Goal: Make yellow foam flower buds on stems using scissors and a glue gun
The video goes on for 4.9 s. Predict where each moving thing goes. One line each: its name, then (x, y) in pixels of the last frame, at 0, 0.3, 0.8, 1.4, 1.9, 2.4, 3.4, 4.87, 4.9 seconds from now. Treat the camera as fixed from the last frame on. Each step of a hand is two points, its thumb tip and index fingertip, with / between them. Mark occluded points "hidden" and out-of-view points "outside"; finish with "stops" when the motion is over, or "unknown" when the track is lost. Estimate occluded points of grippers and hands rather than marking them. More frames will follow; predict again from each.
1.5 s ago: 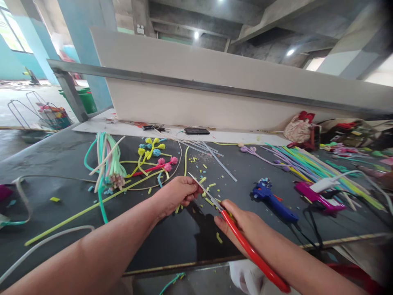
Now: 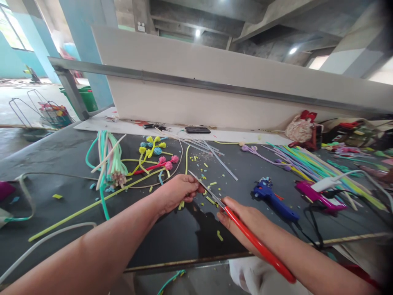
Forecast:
small bunch of yellow foam strips: (190, 195) (199, 183) (200, 183) (200, 183) (201, 182) (199, 184) stops

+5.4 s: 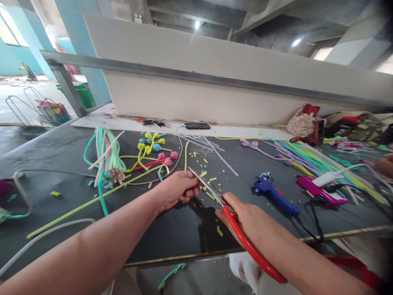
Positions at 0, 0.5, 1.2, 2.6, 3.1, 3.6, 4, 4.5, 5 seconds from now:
scissors with red and yellow handles: (232, 219) (230, 218) (228, 218) (229, 216) (228, 216) (229, 217) (236, 214) (235, 216) (245, 208)
small bunch of yellow foam strips: (201, 181) (201, 173) (205, 174) (205, 175) (204, 175) (205, 177) (202, 183) stops

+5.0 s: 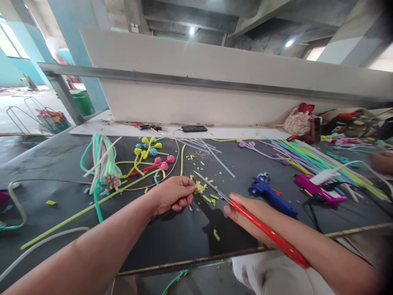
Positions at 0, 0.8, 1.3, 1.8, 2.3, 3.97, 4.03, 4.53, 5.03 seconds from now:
scissors with red and yellow handles: (241, 210) (223, 215) (224, 217) (223, 217) (225, 217) hidden (224, 219) stops
left hand: (200, 189)/(197, 192) (198, 178)/(193, 182) (197, 181)/(195, 185) (197, 183)/(196, 188) (198, 183)/(195, 188) (199, 184)/(194, 189) stops
right hand: (225, 207)/(236, 215) (215, 211)/(218, 211) (218, 213)/(218, 215) (218, 214)/(219, 215) (216, 215)/(221, 217) unknown

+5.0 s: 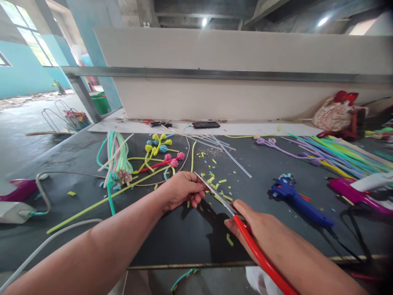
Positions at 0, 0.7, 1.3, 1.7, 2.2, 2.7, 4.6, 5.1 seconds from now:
scissors with red and yellow handles: (240, 225) (245, 222) (244, 222) (251, 221) (272, 218) (258, 219) (179, 132) (179, 132)
left hand: (210, 187)/(206, 191) (209, 184)/(209, 189) (212, 185)/(209, 190) (213, 184)/(210, 191) (210, 186)/(213, 184) (214, 184)/(214, 185) (197, 183)/(210, 185) (188, 174)/(202, 177)
right hand: (230, 220)/(234, 225) (228, 215)/(238, 219) (229, 217)/(236, 220) (231, 213)/(242, 222) (255, 201)/(251, 220) (246, 204)/(232, 225) (173, 112)/(171, 105) unknown

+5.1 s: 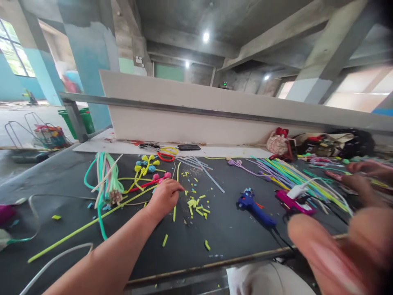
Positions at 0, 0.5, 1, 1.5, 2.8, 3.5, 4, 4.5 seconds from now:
long yellow foam stem: (177, 180) (177, 180) (177, 180) (177, 180) (178, 145) (191, 180) (218, 219) (210, 232)
left hand: (174, 190)/(185, 192) (175, 190)/(184, 192) (184, 194)/(188, 194) (191, 201)/(196, 200) (184, 146)/(186, 139) (184, 192)/(189, 195) (194, 199)/(197, 207) (190, 199)/(194, 200)

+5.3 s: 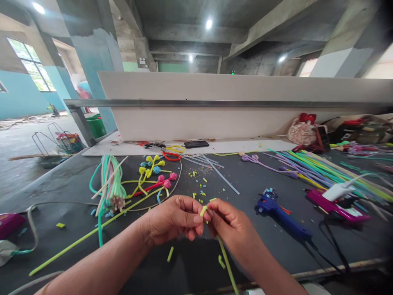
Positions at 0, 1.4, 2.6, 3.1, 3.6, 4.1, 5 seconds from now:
long yellow foam stem: (222, 247) (209, 220) (208, 214) (209, 216) (209, 230) (207, 230) (205, 236)
left hand: (204, 219)/(206, 220) (207, 215)/(207, 225) (207, 221)/(207, 224) (208, 218)/(209, 227) (210, 237)/(209, 247) (203, 239)/(207, 246) (204, 244)/(202, 238)
right hand: (205, 209)/(206, 221) (213, 224)/(218, 234) (208, 217)/(209, 228) (213, 230)/(211, 242) (213, 228)/(213, 237) (206, 236)/(207, 241) (204, 238)/(208, 244)

